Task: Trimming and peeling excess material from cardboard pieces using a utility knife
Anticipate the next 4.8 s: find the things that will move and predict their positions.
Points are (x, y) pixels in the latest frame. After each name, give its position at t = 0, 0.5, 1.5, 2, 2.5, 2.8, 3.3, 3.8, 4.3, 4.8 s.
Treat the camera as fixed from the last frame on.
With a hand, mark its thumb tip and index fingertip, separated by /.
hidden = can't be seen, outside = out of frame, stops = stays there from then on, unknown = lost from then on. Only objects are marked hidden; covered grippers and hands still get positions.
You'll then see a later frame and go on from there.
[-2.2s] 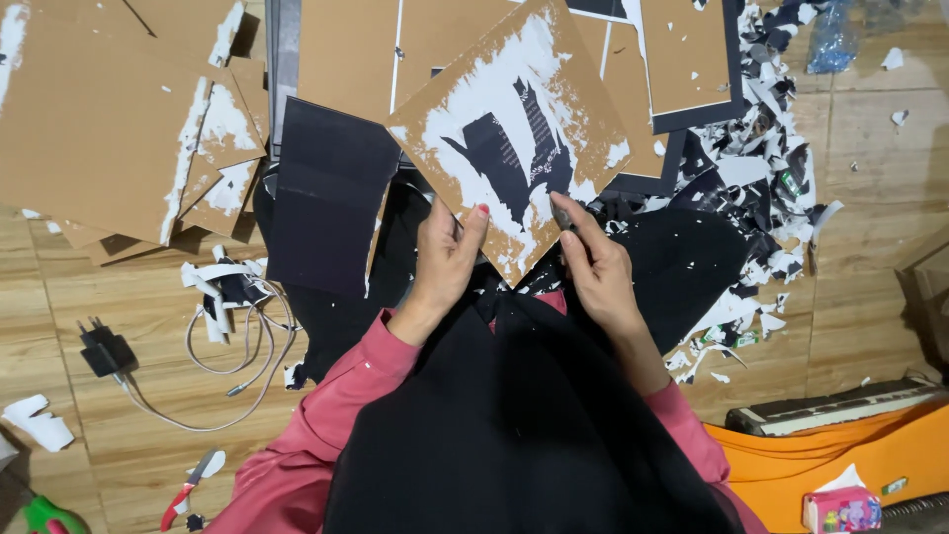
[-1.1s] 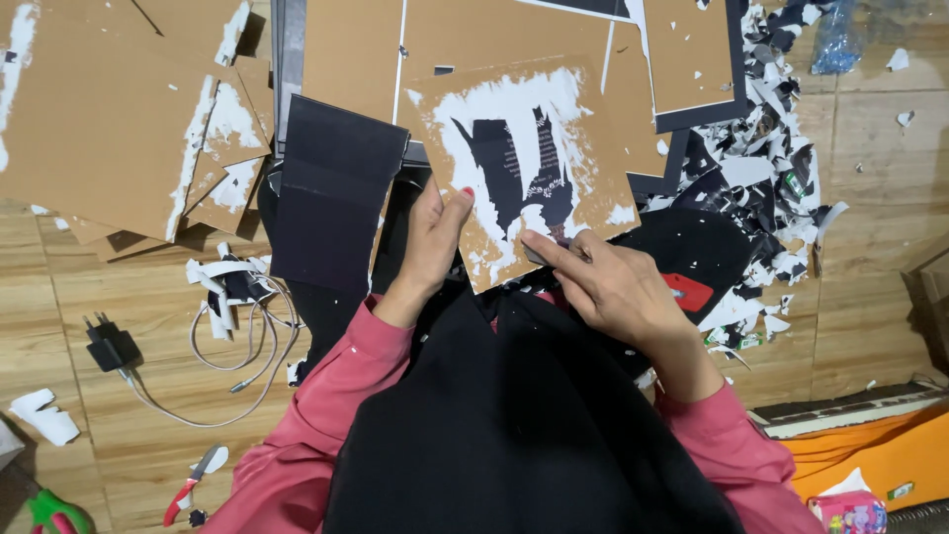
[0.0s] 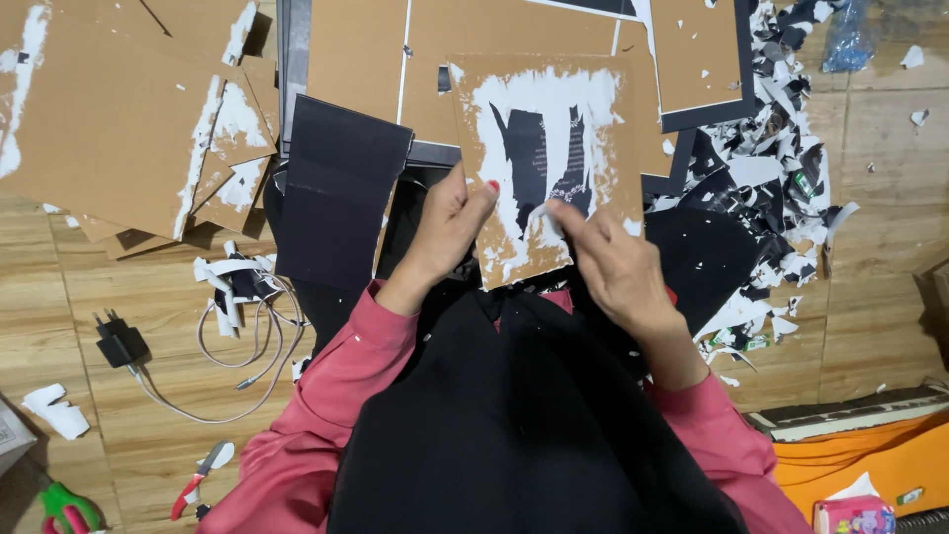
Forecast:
square cardboard panel with torn paper patches: (550, 166) (544, 196) (556, 227) (549, 228) (556, 237) (558, 233) (553, 237) (552, 237) (553, 245) (559, 239)
red utility knife: (615, 267) (630, 270) (617, 287) (611, 296) (615, 298) (618, 298) (614, 293) (611, 287) (617, 282) (623, 277)
left hand: (491, 182)/(497, 179) (481, 197)/(487, 195) (503, 205)/(506, 207) (501, 211)/(505, 214) (505, 215)/(505, 220) (507, 216)/(510, 220) (502, 213)/(503, 217) (509, 189)/(512, 212) (509, 207)/(501, 232) (515, 191)/(511, 216)
right hand: (582, 246)/(554, 210) (590, 267)/(576, 229) (616, 235)/(609, 209) (547, 294)/(514, 248) (672, 231)/(673, 176) (555, 290)/(521, 250) (640, 246)/(637, 206) (547, 283)/(505, 254) (709, 201)/(734, 149) (541, 281)/(500, 255)

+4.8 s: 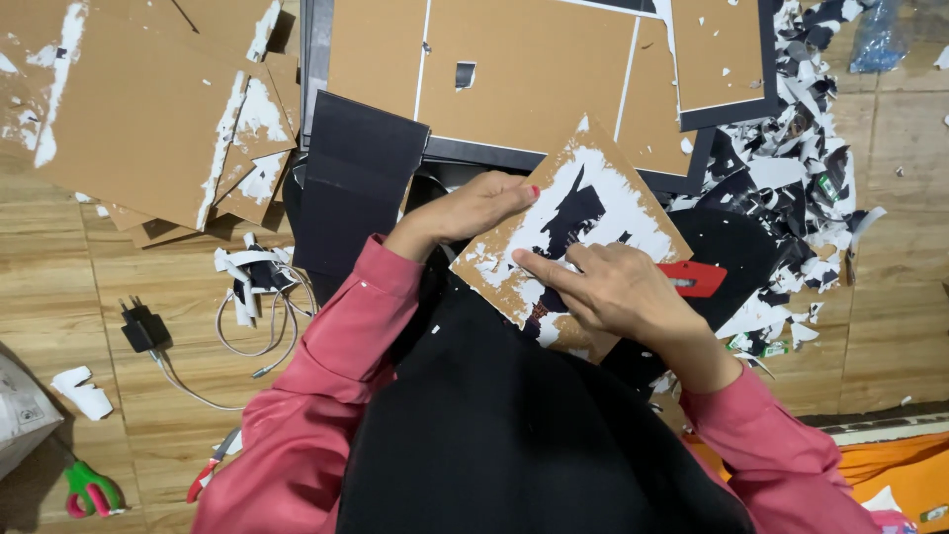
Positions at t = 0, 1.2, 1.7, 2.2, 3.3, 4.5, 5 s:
square cardboard panel with torn paper patches: (574, 237) (568, 199) (529, 198) (530, 228) (539, 178) (529, 157) (528, 155)
red utility knife: (638, 274) (626, 283) (592, 333) (580, 360) (630, 226) (630, 290) (616, 286)
left hand: (531, 189)/(526, 213) (491, 200)/(505, 219) (501, 291)/(508, 292) (501, 321)/(511, 314) (497, 257)/(507, 248) (479, 237)/(485, 236) (477, 233)/(485, 234)
right hand: (555, 277)/(514, 251) (606, 268)/(603, 215) (571, 315)/(566, 264) (558, 345)/(550, 302) (623, 209)/(624, 168) (605, 273)/(599, 235) (596, 269)/(589, 231)

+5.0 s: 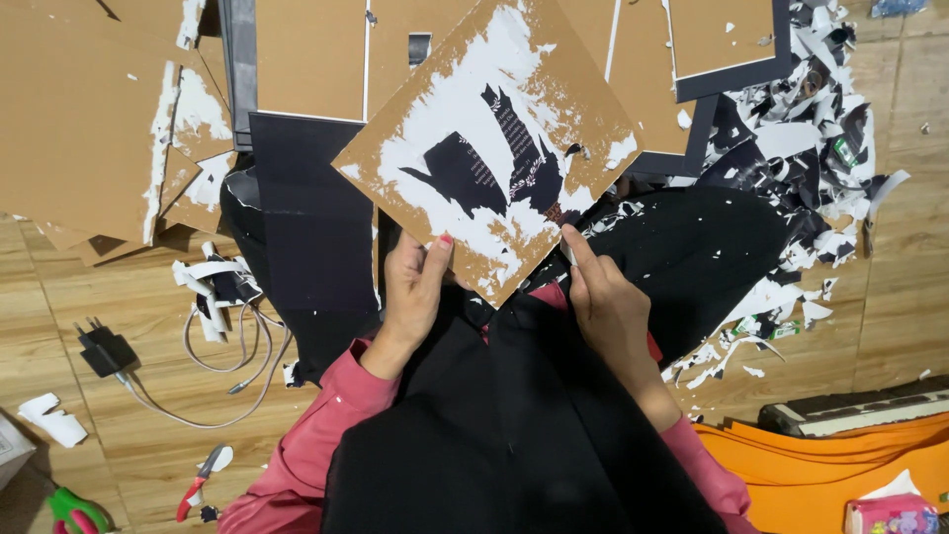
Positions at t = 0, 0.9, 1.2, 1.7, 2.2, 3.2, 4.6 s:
square cardboard panel with torn paper patches: (489, 145) (533, 152) (541, 152) (566, 152) (601, 148) (592, 162) (500, 123)
red utility knife: (601, 289) (628, 261) (631, 262) (652, 252) (669, 238) (698, 217) (608, 234)
left hand: (437, 240)/(447, 240) (493, 292)/(497, 289) (496, 295)/(502, 289) (508, 296)/(511, 295) (482, 255)/(496, 246) (446, 230)/(462, 221) (432, 211)/(426, 215)
right hand: (578, 271)/(567, 227) (605, 223)/(598, 225) (608, 225)/(599, 228) (627, 219)/(624, 222) (645, 198)/(642, 209) (672, 180)/(683, 140) (582, 215)/(573, 220)

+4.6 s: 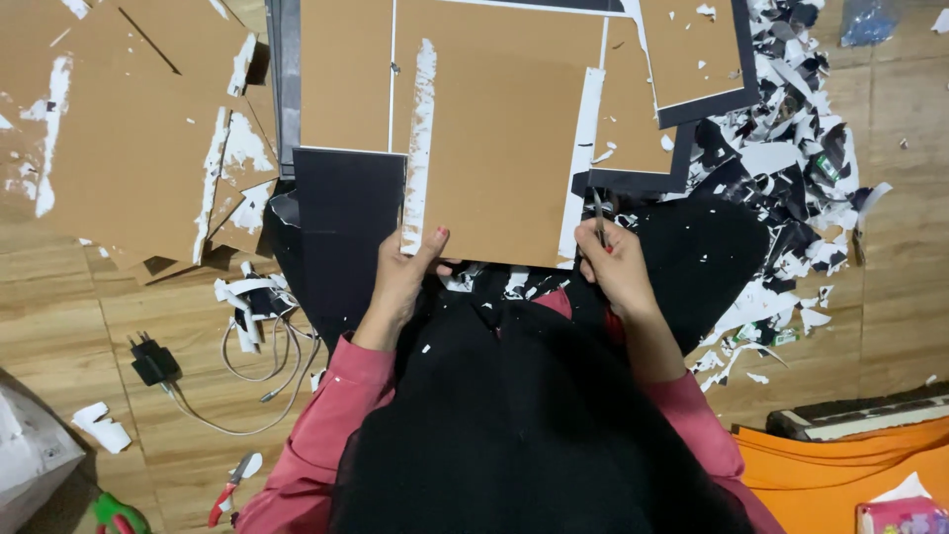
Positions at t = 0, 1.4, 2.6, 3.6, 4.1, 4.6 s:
square cardboard panel with torn paper patches: (504, 151) outside (112, 138) stops
red utility knife: (603, 245) (575, 231) (692, 198) (619, 233) (609, 234) (608, 230)
small cardboard panel with black covering: (700, 52) (700, 52) (581, 115) (534, 294) (546, 296) (540, 318)
left hand: (448, 226)/(443, 231) outside (437, 183)/(393, 128) (503, 213)/(515, 224) (554, 236)/(538, 254) (560, 236)/(533, 267)
right hand: (580, 229)/(572, 233) (552, 225)/(541, 223) (645, 159)/(661, 150) (553, 217)/(588, 154) (558, 201)/(561, 197) (567, 182)/(564, 185)

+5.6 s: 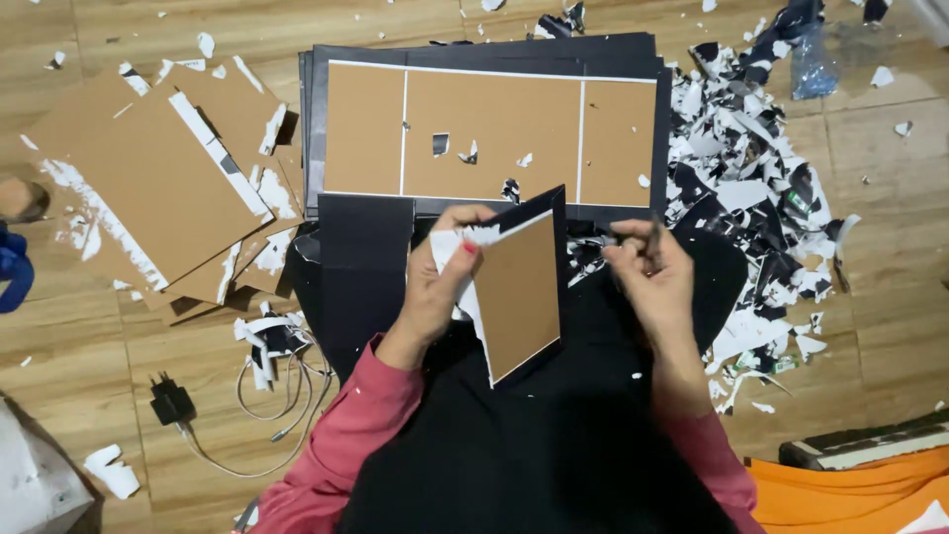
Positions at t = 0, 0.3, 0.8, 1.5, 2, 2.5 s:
red utility knife: (648, 260) (610, 260) (634, 253) hidden hidden (793, 228)
small cardboard panel with black covering: (515, 289) (514, 279) (551, 279) (618, 287) (723, 247) (689, 282)
white-backed paper strip: hidden hidden hidden (573, 288) (493, 208) hidden
left hand: (480, 230)/(497, 221) (481, 199)/(472, 218) (497, 221)/(502, 220) (551, 254)/(564, 246) (421, 201)/(421, 187) (545, 180)/(560, 165)
right hand: (606, 248)/(619, 227) (585, 246)/(593, 210) (598, 223)/(595, 226) (603, 227)/(571, 232) (816, 209)/(794, 201) (801, 204)/(778, 222)

